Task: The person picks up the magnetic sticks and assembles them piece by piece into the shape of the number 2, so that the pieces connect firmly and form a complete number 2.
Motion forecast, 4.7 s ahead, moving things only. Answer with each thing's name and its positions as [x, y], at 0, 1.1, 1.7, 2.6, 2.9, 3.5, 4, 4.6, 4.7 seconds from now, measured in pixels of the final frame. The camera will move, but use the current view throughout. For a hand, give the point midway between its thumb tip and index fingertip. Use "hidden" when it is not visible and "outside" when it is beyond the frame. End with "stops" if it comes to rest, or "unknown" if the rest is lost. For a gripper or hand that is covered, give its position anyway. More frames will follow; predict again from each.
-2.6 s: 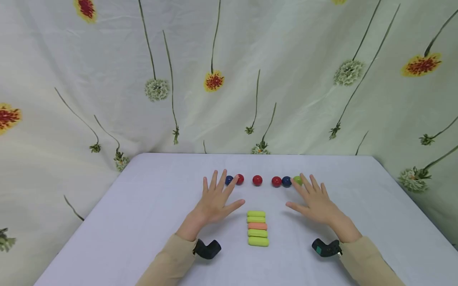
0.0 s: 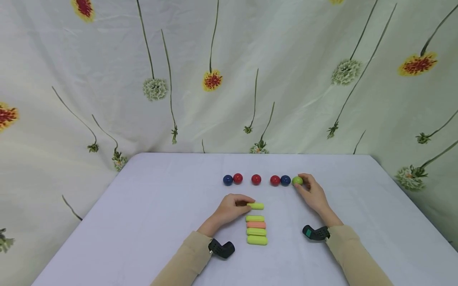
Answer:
green magnetic ball: [298, 182] [292, 189] [286, 194] [274, 200] stops
right hand: [289, 179] [283, 187] [276, 191] [265, 200] stops

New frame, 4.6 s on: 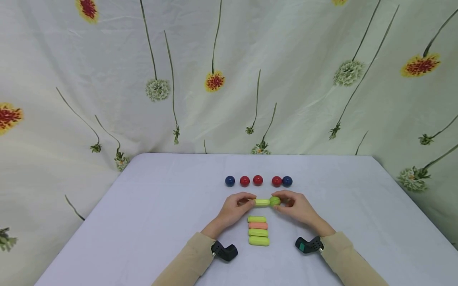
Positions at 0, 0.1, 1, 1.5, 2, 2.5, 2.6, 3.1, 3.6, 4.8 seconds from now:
dark blue magnetic ball: [230, 181] [230, 181] [230, 181] [230, 181] [230, 183] [228, 187] [228, 187] [238, 189] [245, 194] [248, 197]
left hand: [246, 199] [245, 197] [226, 180] [224, 179] [223, 181] [222, 184] [222, 184] [231, 187] [238, 193] [242, 195]

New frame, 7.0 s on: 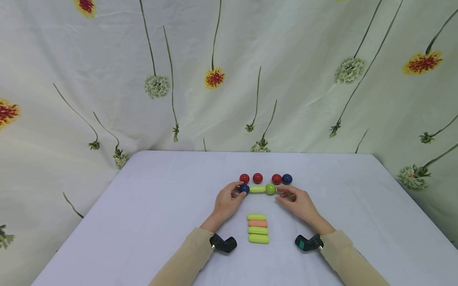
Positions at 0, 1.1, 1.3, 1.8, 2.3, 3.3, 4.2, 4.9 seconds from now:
yellow-green magnetic stick: [257, 217] [257, 217] [257, 217] [257, 217] [257, 217] [257, 216] [259, 214] [263, 207]
right hand: [267, 194] [258, 201] [255, 203] [250, 208] [248, 212] [248, 213] [249, 212] [255, 206]

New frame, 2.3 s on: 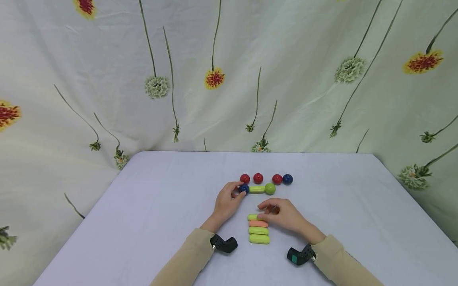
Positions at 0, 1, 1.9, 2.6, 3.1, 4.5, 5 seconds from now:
yellow-green magnetic stick: [257, 218] [258, 217] [259, 214] [264, 208] [268, 203] [276, 197] [277, 197]
right hand: [249, 212] [249, 213] [250, 212] [256, 206] [260, 201] [268, 196] [268, 195]

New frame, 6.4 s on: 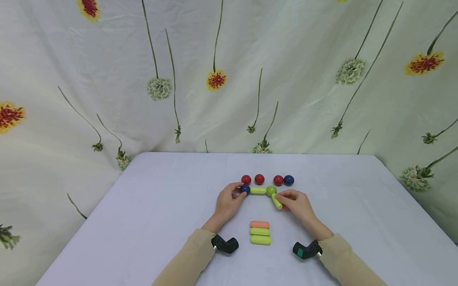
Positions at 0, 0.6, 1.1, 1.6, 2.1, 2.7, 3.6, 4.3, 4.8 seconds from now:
red magnetic ball: [246, 180] [246, 180] [246, 180] [246, 180] [246, 180] [246, 180] [241, 177] [241, 184] [247, 192]
left hand: [235, 188] [236, 189] [237, 187] [235, 181] [236, 177] [238, 176] [231, 173] [231, 180] [237, 188]

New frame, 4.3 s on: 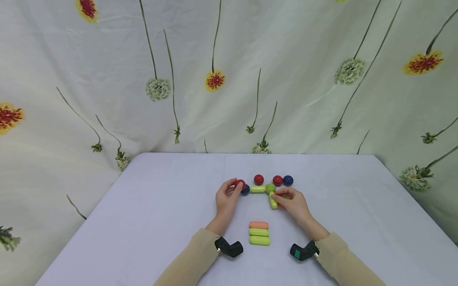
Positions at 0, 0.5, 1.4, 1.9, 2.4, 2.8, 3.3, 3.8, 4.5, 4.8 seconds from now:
red magnetic ball: [240, 184] [246, 192] [260, 203] [266, 208] [268, 212] stops
left hand: [230, 181] [236, 188] [252, 201] [257, 207] [260, 210] stops

